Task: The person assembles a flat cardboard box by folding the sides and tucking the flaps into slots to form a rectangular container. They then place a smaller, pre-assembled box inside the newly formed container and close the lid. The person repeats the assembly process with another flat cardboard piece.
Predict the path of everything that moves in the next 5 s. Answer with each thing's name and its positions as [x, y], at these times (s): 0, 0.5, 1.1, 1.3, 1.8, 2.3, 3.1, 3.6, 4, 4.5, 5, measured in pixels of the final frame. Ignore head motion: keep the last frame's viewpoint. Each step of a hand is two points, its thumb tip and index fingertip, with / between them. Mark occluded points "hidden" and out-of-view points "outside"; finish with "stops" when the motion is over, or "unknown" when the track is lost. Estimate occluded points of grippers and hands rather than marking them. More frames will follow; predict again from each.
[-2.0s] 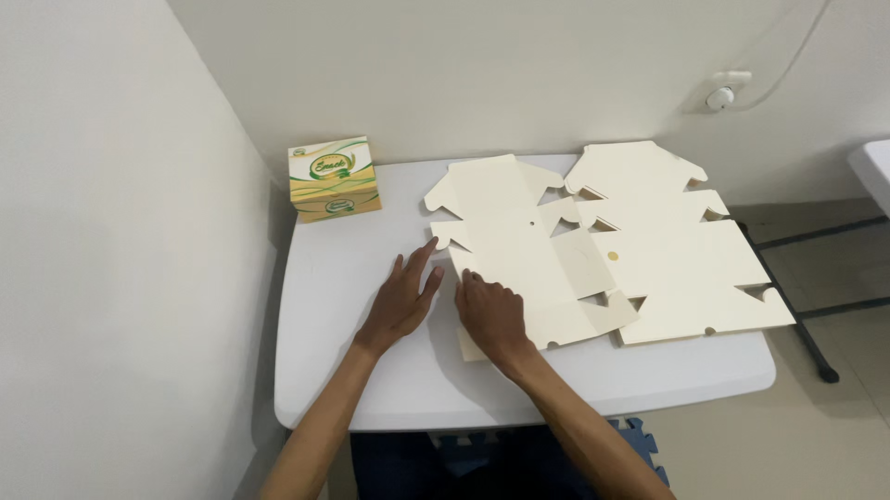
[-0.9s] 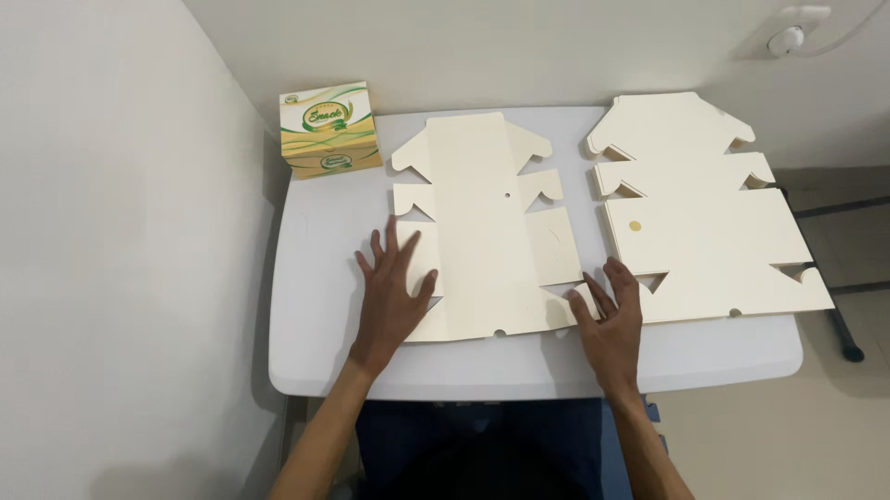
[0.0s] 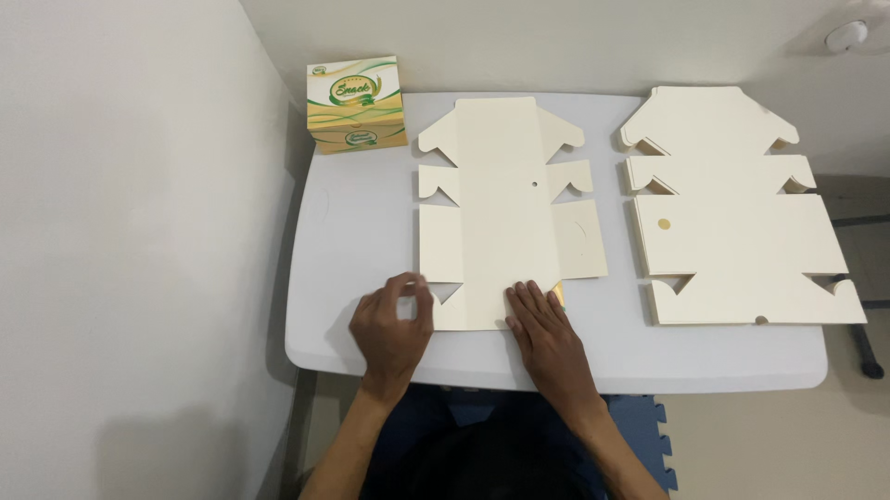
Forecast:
cream cardboard snack box blank: [505, 217] [506, 218] [499, 221] [499, 223] [495, 226] [508, 235] [501, 231] [503, 234] [505, 233] [498, 226] [501, 221]
left hand: [422, 281]/[419, 276] [507, 340]/[492, 306] [446, 316]/[456, 301] [471, 349]/[454, 306] [473, 310]/[468, 299] [453, 274]/[440, 246] [477, 298]/[478, 261] [492, 361]/[482, 333] [447, 279]/[393, 239] [480, 267]/[463, 224] [518, 282]/[492, 245]
right hand: [507, 318]/[505, 289] [516, 324]/[510, 293] [579, 305]/[591, 271] [563, 315]/[555, 292] [537, 301]/[545, 297] [534, 266]/[546, 242] [522, 291]/[517, 257] [522, 364]/[534, 330] [575, 275]/[620, 245] [517, 285]/[529, 240] [515, 283]/[510, 251]

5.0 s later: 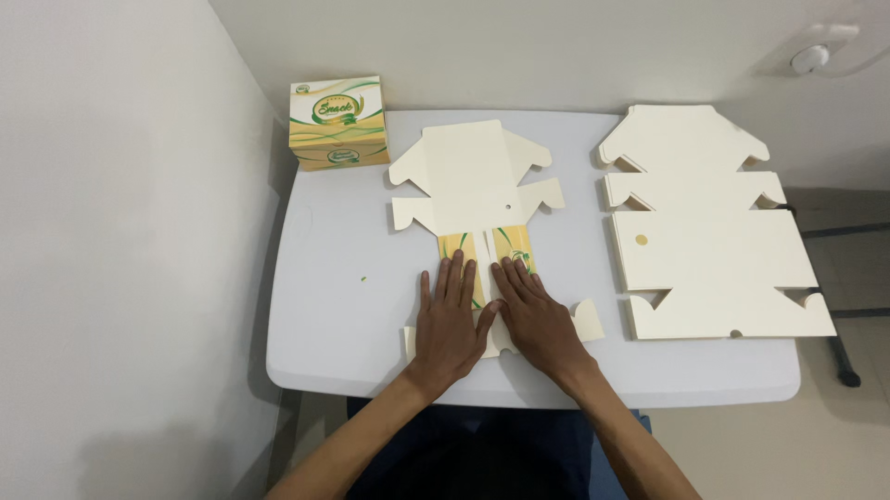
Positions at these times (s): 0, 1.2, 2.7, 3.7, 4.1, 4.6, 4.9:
cream cardboard snack box blank: [481, 240] [480, 259] [477, 266] [487, 265] [483, 263] stops
left hand: [498, 302]/[473, 264] [423, 309]/[408, 264] [446, 231]/[419, 187] [424, 187]/[391, 174] [425, 174]/[405, 170] [448, 170]/[436, 158] [477, 178]/[447, 149]
right hand: [496, 301]/[492, 270] [561, 284]/[571, 251] [526, 195]/[527, 189] [546, 181]/[572, 169] [536, 185]/[574, 156] [508, 161]/[516, 153] [489, 180]/[499, 153]

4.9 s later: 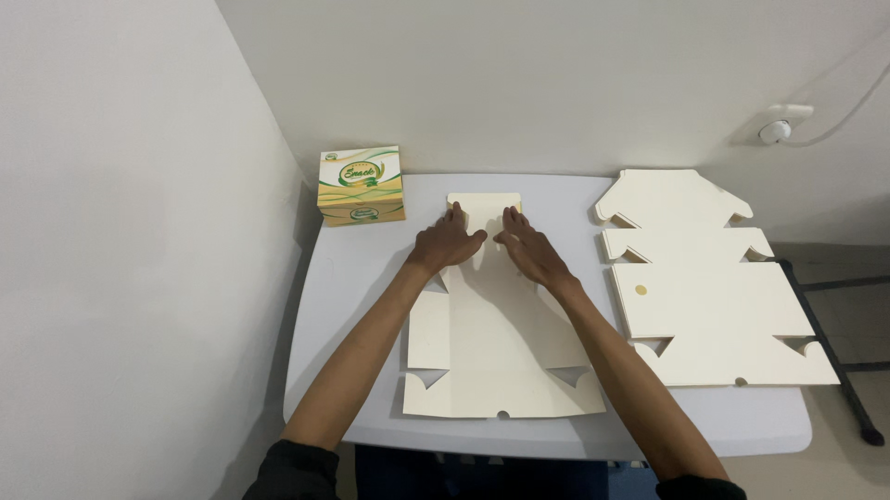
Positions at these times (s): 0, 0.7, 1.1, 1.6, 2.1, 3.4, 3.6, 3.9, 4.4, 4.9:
left hand: [485, 233]/[457, 207] [475, 255]/[465, 220] [456, 235]/[461, 207] [441, 222]/[440, 203] [455, 216]/[455, 191] [463, 203]/[466, 184] [449, 318]/[458, 297] [420, 355]/[393, 317] [442, 364]/[427, 316] [434, 353]/[424, 316]
right hand: [496, 234]/[504, 211] [500, 218]/[506, 223] [528, 230]/[525, 206] [539, 217]/[544, 198] [510, 220]/[512, 195] [553, 220]/[551, 201] [581, 346]/[596, 316] [564, 380]/[591, 344] [548, 376]/[550, 348] [574, 373]/[603, 345]

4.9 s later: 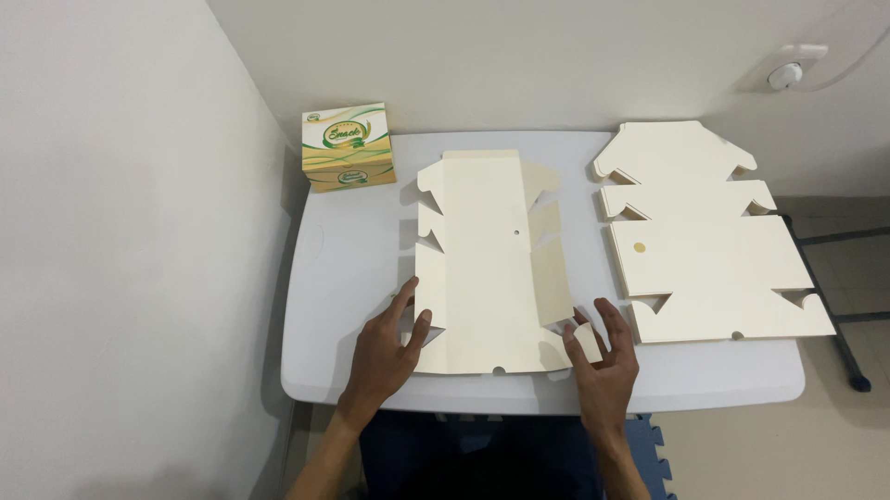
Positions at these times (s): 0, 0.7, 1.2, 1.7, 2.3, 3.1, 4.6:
cream cardboard snack box blank: [488, 262] [488, 263] [489, 262] [483, 277] [451, 301] stops
left hand: [427, 314]/[417, 278] [493, 398]/[482, 347] [429, 312]/[427, 280] [434, 342]/[438, 320] [477, 379]/[492, 353] [484, 241]/[497, 231] [490, 246]/[492, 238]
right hand: [569, 330]/[599, 300] [534, 375]/[585, 309] [557, 338]/[584, 307] [571, 335]/[595, 302] [554, 282]/[572, 241] [532, 237]/[523, 234] [515, 244]/[509, 236]

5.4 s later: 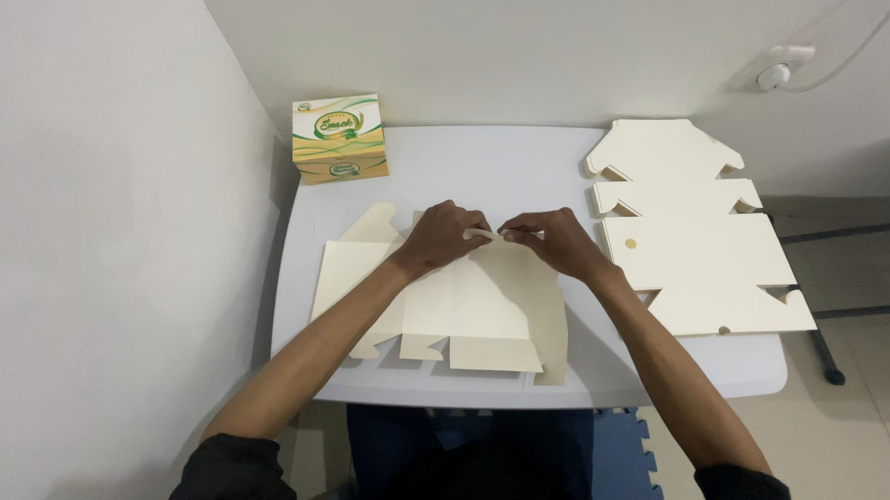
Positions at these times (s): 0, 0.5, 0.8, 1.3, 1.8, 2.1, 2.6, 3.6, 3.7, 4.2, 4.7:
cream cardboard snack box blank: [446, 292] [445, 290] [452, 291] [452, 291] [450, 291] [451, 290] [452, 287] [451, 280] stops
left hand: [485, 240]/[485, 232] [489, 239]/[488, 227] [488, 237]/[488, 220] [488, 236]/[488, 222] [491, 230]/[485, 229] [494, 231]/[489, 227] [485, 224]/[487, 218] [470, 353]/[479, 325] [470, 322]/[475, 318] [471, 302]/[487, 291] [488, 313]/[496, 303]
right hand: [507, 241]/[501, 231] [505, 241]/[499, 232] [505, 234]/[501, 223] [508, 236]/[497, 228] [506, 231]/[501, 228] [511, 230]/[510, 231] [540, 261]/[539, 221] [550, 357]/[542, 342] [547, 354]/[543, 339] [533, 300]/[535, 294] [539, 298]/[544, 292]

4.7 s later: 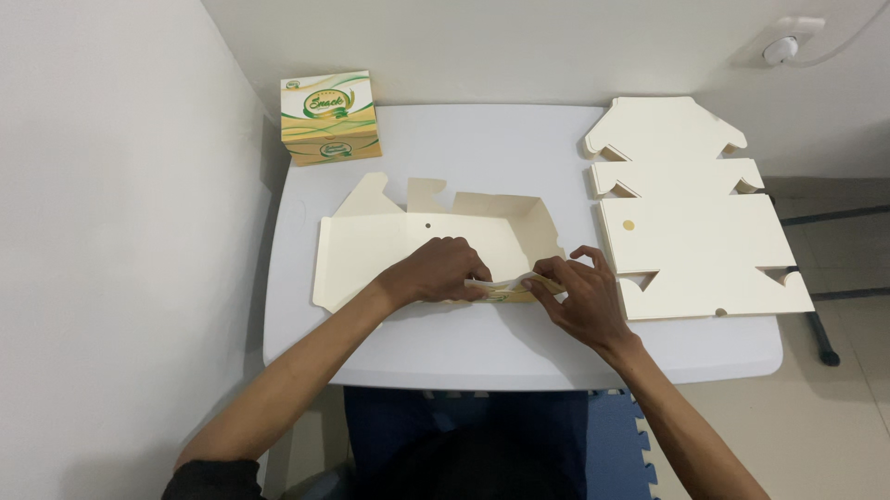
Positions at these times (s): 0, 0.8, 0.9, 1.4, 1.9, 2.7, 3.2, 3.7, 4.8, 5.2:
cream cardboard snack box blank: [442, 256] [447, 257] [446, 258] [447, 255] [453, 253] [447, 252] [445, 255] [441, 250] [453, 272] [455, 256]
left hand: [481, 296]/[489, 285] [487, 298]/[489, 285] [489, 298]/[491, 284] [496, 304]/[495, 295] [500, 299]/[513, 297] [486, 324]/[525, 276] [472, 307]/[506, 272] [414, 267]/[411, 250] [394, 224]/[370, 269] [403, 247]/[407, 264]
right hand: [532, 280]/[537, 274] [509, 293]/[521, 283] [507, 292]/[520, 283] [507, 290]/[521, 288] [525, 303]/[563, 247] [519, 301]/[550, 246] [532, 300]/[563, 244] [543, 231]/[534, 230] [515, 230]/[531, 215] [518, 232]/[513, 205]

